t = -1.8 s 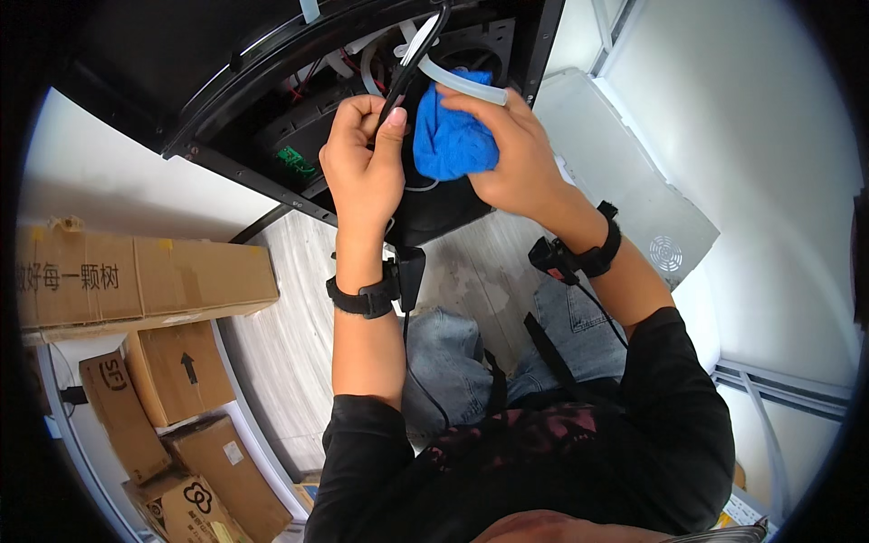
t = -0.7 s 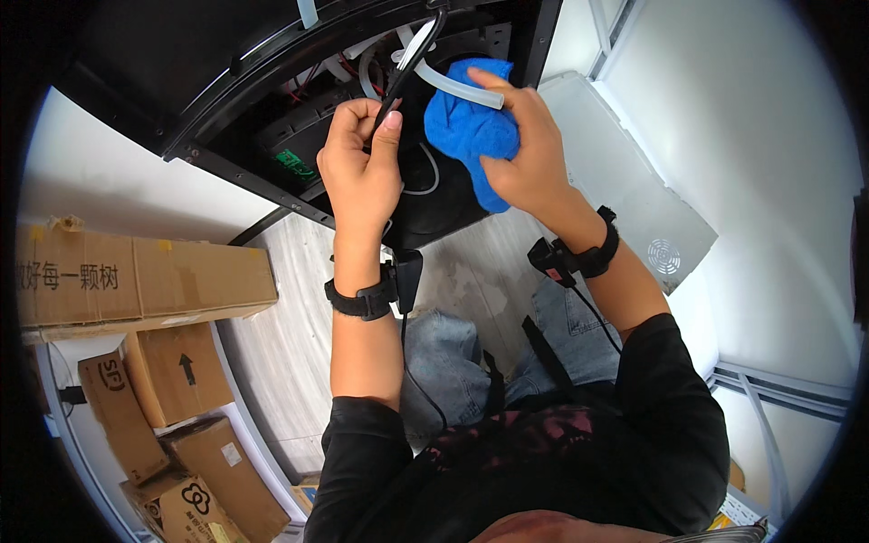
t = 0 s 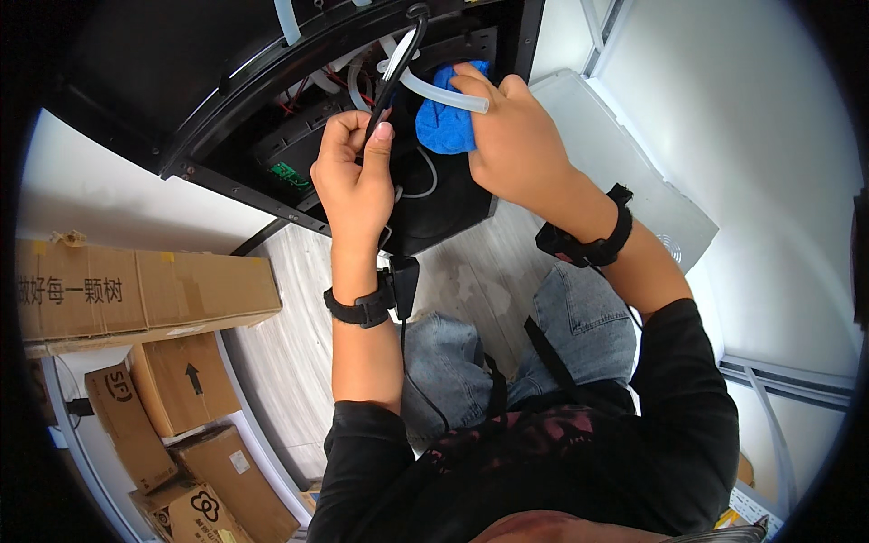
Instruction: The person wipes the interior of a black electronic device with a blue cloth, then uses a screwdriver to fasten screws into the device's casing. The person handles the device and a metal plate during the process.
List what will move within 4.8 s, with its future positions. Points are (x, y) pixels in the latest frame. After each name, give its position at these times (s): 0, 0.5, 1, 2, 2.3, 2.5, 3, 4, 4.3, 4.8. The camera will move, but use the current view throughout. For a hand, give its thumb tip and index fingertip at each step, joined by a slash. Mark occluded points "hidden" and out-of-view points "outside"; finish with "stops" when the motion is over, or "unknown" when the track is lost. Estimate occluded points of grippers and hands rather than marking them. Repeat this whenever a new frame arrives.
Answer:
blue cloth: (447, 118) (451, 153) (456, 132) (484, 113) (478, 129) (482, 141) (470, 166) (444, 144) (446, 172) (461, 142)
right hand: (481, 136)/(458, 86) (468, 141)/(441, 83) (492, 145)/(464, 100) (503, 129)/(492, 74) (503, 143)/(490, 93) (509, 152)/(495, 107) (490, 172)/(478, 128) (472, 152)/(460, 110) (466, 174)/(449, 135) (497, 154)/(483, 130)

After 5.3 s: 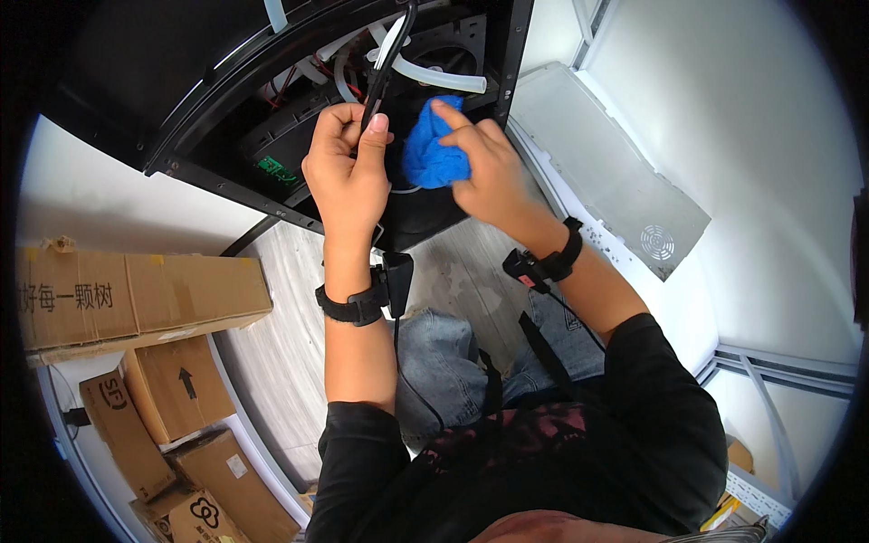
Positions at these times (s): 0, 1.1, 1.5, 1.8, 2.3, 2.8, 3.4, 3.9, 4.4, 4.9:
blue cloth: (433, 149) (506, 120) (507, 55) (509, 47) (495, 127) (496, 150) (518, 164) (517, 130) (470, 143) (398, 162)
black power cord: (371, 109) (383, 128) (383, 186) stops
left hand: (380, 114)/(370, 114) (400, 123)/(367, 105) (427, 143)/(420, 142) (475, 164)/(468, 126) (457, 177)/(454, 132) (441, 169)/(455, 127) (471, 198)/(477, 164) (379, 196)/(378, 191) (310, 237)/(268, 218) (318, 240)/(288, 203)
right hand: (466, 168)/(446, 134) (534, 138)/(526, 107) (542, 81)/(522, 23) (542, 78)/(521, 25) (524, 140)/(507, 103) (520, 161)/(507, 127) (537, 173)/(531, 129) (529, 139)/(546, 100) (465, 144)/(476, 119) (391, 172)/(386, 156)

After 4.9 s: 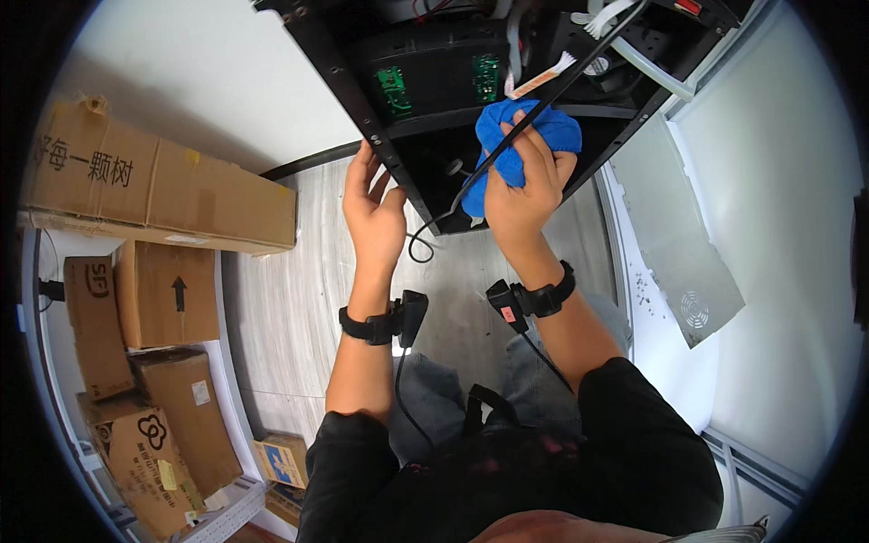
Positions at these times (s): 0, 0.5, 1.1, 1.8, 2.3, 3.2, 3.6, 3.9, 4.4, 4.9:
blue cloth: (516, 138) (570, 176) (419, 153) (412, 162) (415, 162) (447, 213) (444, 220) (476, 204) (451, 224) (476, 227)
left hand: (391, 189)/(372, 138) (388, 177)/(377, 133) (375, 153)/(382, 135) (359, 154)/(381, 133) (366, 165)/(392, 148) (392, 191)/(407, 181) (394, 211)/(408, 201) (409, 240)/(413, 233) (423, 219)/(416, 201) (425, 222)/(418, 204)
right hand: (503, 145)/(508, 127) (591, 159)/(617, 140) (418, 176)/(408, 155) (422, 182)/(406, 164) (419, 188)/(389, 180) (451, 223)/(428, 226) (462, 232)/(434, 231) (491, 222)/(465, 218) (451, 238)/(428, 233) (447, 248)/(436, 242)

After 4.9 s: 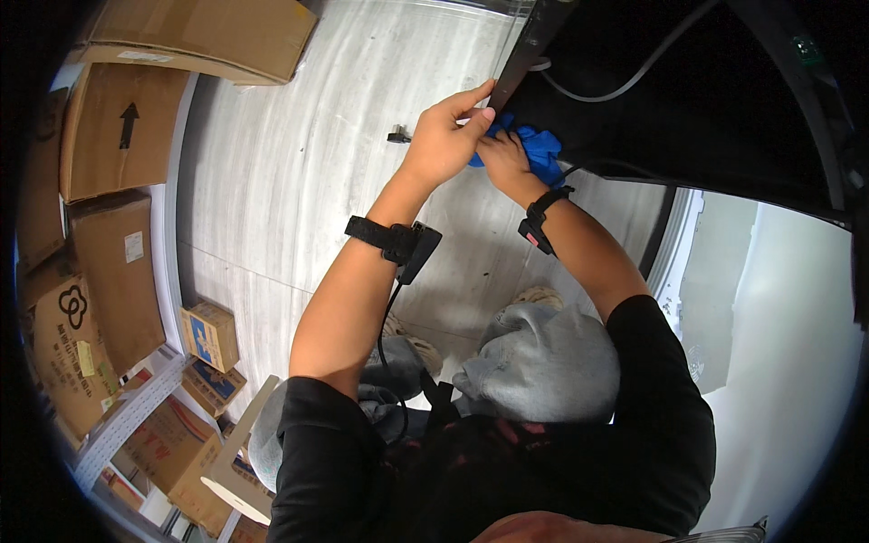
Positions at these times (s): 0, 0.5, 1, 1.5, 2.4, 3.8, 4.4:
blue cloth: (530, 145) (496, 163) (595, 176) (599, 248) (560, 128) (577, 136) (603, 110)
black power cord: (604, 164) (604, 164) (604, 164) (522, 146) (495, 98) stops
left hand: (492, 113)/(490, 84) (483, 111)/(483, 105) (561, 301)/(570, 290) (553, 194)/(535, 136) (510, 120)/(484, 84) (499, 110)/(488, 80) (502, 111)/(493, 90)
right hand: (484, 152)/(473, 138) (480, 179)/(452, 171) (586, 220)/(601, 172) (613, 268)/(588, 249) (565, 154)/(543, 131) (564, 153)/(564, 127) (588, 115)/(594, 91)

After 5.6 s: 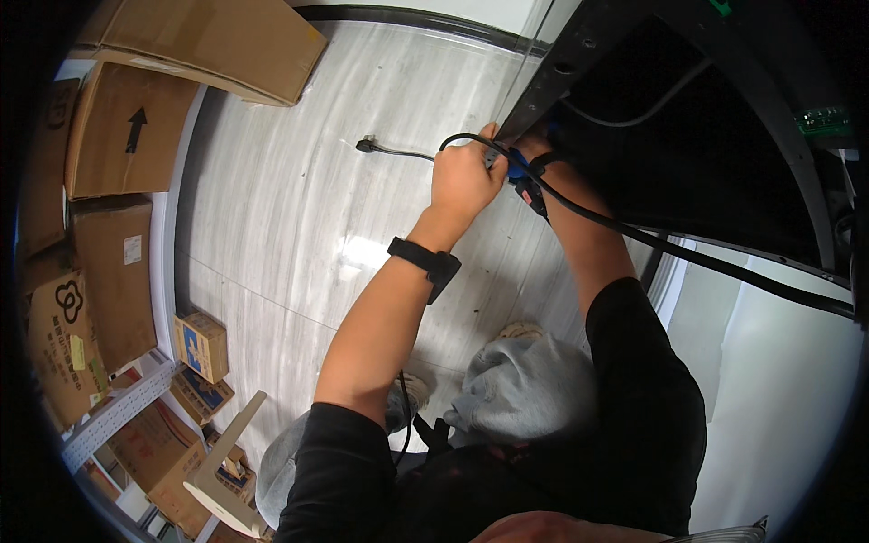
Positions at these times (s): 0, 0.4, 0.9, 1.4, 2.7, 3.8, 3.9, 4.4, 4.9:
blue cloth: (516, 166) (527, 165) (526, 167) (573, 197) (585, 167) (579, 177) (577, 185) (561, 201) (543, 196)
black power cord: (494, 145) (494, 149) (500, 149) (508, 154) (506, 160) (501, 153) (506, 153) stops
left hand: (499, 159)/(490, 142) (503, 154)/(480, 156) (499, 154)/(480, 152) (490, 151)/(471, 149) (491, 152)/(470, 154) (487, 151)/(466, 150) stops
right hand: (495, 113)/(508, 99) (498, 168)/(497, 146) (497, 178)/(488, 154) (560, 222)/(549, 194) (568, 173)/(586, 146) (561, 184)/(582, 155) (557, 193)/(582, 162) (537, 209)/(565, 176) (515, 214)/(532, 172)

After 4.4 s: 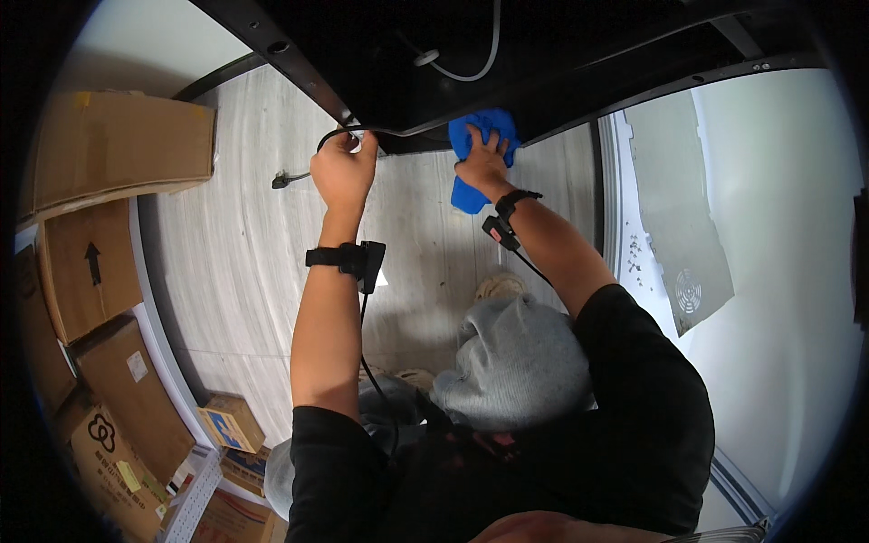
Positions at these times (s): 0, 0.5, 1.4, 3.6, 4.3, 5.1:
blue cloth: (481, 147) (461, 150) (592, 165) (553, 153) (671, 110) (620, 123)
black power cord: (377, 129) (382, 128) (394, 136) (530, 101) stops
left hand: (370, 133)/(352, 138) (369, 133)/(353, 139) (381, 166)/(363, 162) (583, 99)/(576, 104) (616, 59)/(629, 83) (616, 76)/(610, 77)
right hand: (461, 164)/(475, 121) (442, 179)/(440, 133) (595, 212)/(604, 160) (557, 167)/(562, 138) (647, 112)/(700, 94) (607, 128)/(644, 103)

